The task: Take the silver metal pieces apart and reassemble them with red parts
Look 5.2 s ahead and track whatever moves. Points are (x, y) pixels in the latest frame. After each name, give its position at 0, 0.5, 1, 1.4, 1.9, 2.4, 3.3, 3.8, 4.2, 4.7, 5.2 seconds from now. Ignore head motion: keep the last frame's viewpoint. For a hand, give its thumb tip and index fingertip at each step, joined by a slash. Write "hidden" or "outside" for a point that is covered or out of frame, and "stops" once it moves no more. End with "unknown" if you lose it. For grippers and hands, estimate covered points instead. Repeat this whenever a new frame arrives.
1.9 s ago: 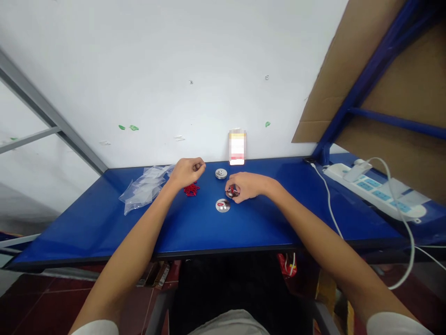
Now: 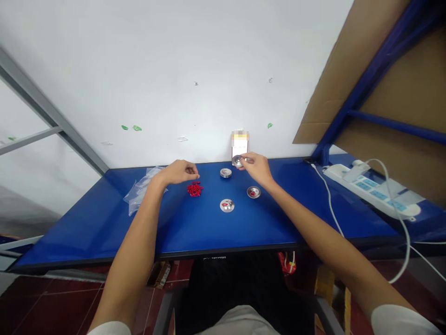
silver metal disc: (254, 193) (254, 193) (254, 193) (254, 193) (254, 193) (254, 192) (233, 166) (231, 163) (232, 164) (231, 173) (241, 176)
silver metal disc: (238, 162) (226, 170) (222, 166) (231, 167) (231, 171) stops
small red plastic part: (252, 194) (252, 194) (252, 194) (252, 194) (252, 194) (253, 193) (233, 165) (231, 163) (232, 164) (229, 177) (222, 192)
left hand: (198, 178)/(198, 179) (224, 169)/(223, 170) (218, 167)/(215, 169) (227, 163)/(222, 166) (220, 158)/(210, 159) (214, 182)/(202, 186) (235, 168)/(235, 162) (233, 167)/(231, 162) (228, 163)/(228, 160) (230, 179)/(229, 177) (221, 190)/(223, 190)
right hand: (240, 159)/(236, 159) (226, 169)/(227, 169) (232, 164)/(231, 166) (233, 165)/(233, 169) (237, 159)/(241, 170) (253, 194)/(260, 188) (233, 162)/(237, 163) (232, 161)/(237, 161) (233, 163)/(239, 163) (226, 176)/(232, 177) (237, 176)/(244, 175)

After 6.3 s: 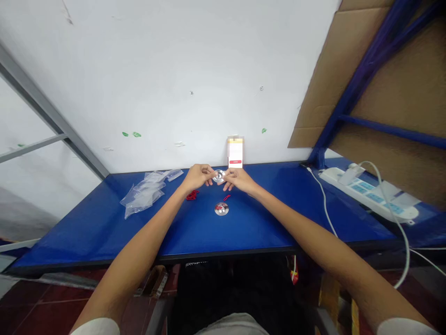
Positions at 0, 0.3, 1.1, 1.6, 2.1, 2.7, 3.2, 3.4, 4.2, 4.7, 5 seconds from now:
silver metal disc: (222, 208) (222, 208) (222, 208) (222, 208) (222, 208) (222, 208) (222, 208) (221, 208) (229, 175) stops
left hand: (221, 175)/(215, 176) (221, 170)/(216, 174) (211, 160)/(208, 167) (214, 167)/(211, 175) (213, 169)/(211, 177) (224, 186)/(222, 188) (205, 188)/(203, 188) (200, 182)/(193, 183) (225, 181)/(228, 179) (226, 183)/(224, 181) (225, 182)/(224, 183)
right hand: (218, 177)/(224, 178) (222, 173)/(227, 176) (236, 157)/(244, 169) (238, 167)/(240, 171) (236, 175)/(230, 171) (237, 175)/(234, 175) (232, 179)/(230, 180) (226, 215)/(217, 205) (223, 184)/(225, 174) (224, 186)/(222, 177) (224, 183)/(221, 176)

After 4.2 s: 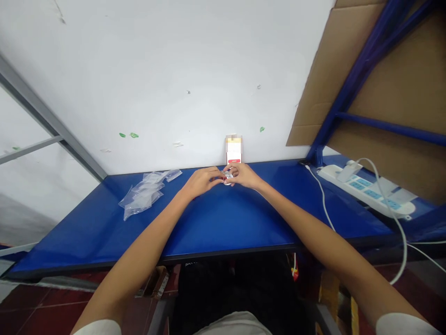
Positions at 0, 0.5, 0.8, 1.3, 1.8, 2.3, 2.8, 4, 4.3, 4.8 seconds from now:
silver metal disc: (229, 175) (227, 178) (229, 176) (224, 170) (219, 173) (224, 173) hidden hidden hidden hidden
left hand: (224, 181)/(227, 179) (225, 183)/(223, 180) (224, 181)/(223, 183) (218, 170)/(222, 171) (220, 177)/(221, 179) (189, 187)/(187, 186) (191, 190)/(185, 188) (220, 175)/(217, 178) (218, 174)/(217, 179) (215, 171)/(217, 179)
right hand: (222, 184)/(224, 174) (223, 185)/(221, 177) (223, 183)/(220, 176) (223, 173)/(221, 156) (221, 176)/(218, 156) (228, 172)/(222, 171) (228, 176)/(222, 172) (221, 182)/(219, 173) (222, 184)/(218, 173) (222, 184)/(222, 180)

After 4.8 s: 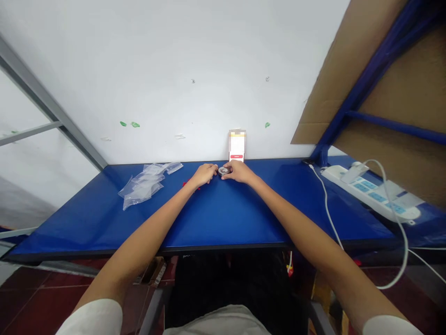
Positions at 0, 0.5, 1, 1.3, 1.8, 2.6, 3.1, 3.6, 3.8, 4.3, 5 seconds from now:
stack of silver metal discs: (224, 170) (225, 172) (224, 168) (221, 168) (222, 168) (223, 164) (223, 166) (220, 170) (217, 174) (215, 171) (218, 168)
left hand: (217, 166)/(218, 174) (219, 168)/(217, 175) (225, 169)/(223, 173) (223, 167)/(220, 172) (226, 165)/(222, 168) (221, 168)/(221, 166) (222, 169)/(224, 164) (225, 173)/(223, 175) (221, 184)/(219, 180) (217, 181)/(211, 181) (218, 177)/(221, 171)
right hand: (223, 179)/(223, 175) (223, 180)/(227, 176) (220, 176)/(221, 169) (217, 171)/(219, 167) (219, 166)/(224, 167) (225, 169)/(225, 167) (227, 169)/(226, 166) (226, 172)/(224, 171) (223, 176)/(222, 177) (221, 176)/(219, 172) (217, 165)/(215, 172)

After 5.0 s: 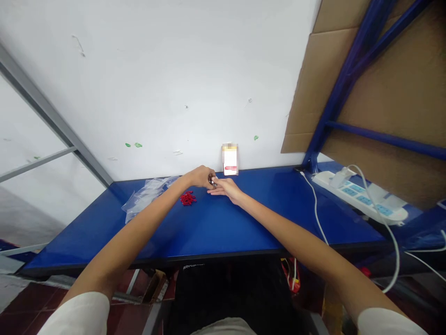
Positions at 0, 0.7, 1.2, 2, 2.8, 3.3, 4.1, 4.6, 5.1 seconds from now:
left hand: (212, 188)/(215, 182) (216, 183)/(221, 177) (217, 188)/(221, 174) (216, 191)/(221, 178) (215, 192)/(220, 185) (214, 193)/(218, 185) (215, 191)/(219, 180) stops
right hand: (211, 177)/(210, 183) (219, 169)/(213, 176) (215, 177)/(211, 181) (213, 185)/(210, 186) (215, 189)/(210, 190) (212, 189)/(209, 192) (216, 179)/(210, 185) (213, 183)/(209, 185) (212, 178)/(209, 185)

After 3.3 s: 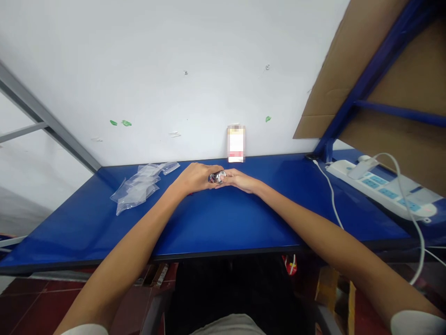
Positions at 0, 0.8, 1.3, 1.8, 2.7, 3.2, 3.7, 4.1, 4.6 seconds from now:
stack of silver metal discs: (217, 177) (218, 174) (219, 172) (217, 169) (216, 165) (213, 166) stops
left hand: (218, 182)/(223, 174) (220, 180)/(225, 168) (222, 182)/(225, 166) (221, 177)/(223, 167) (217, 172)/(213, 167) stops
right hand: (218, 178)/(213, 181) (223, 166)/(215, 174) (218, 172)/(213, 174) (217, 166)/(212, 173) (227, 172)/(223, 172) stops

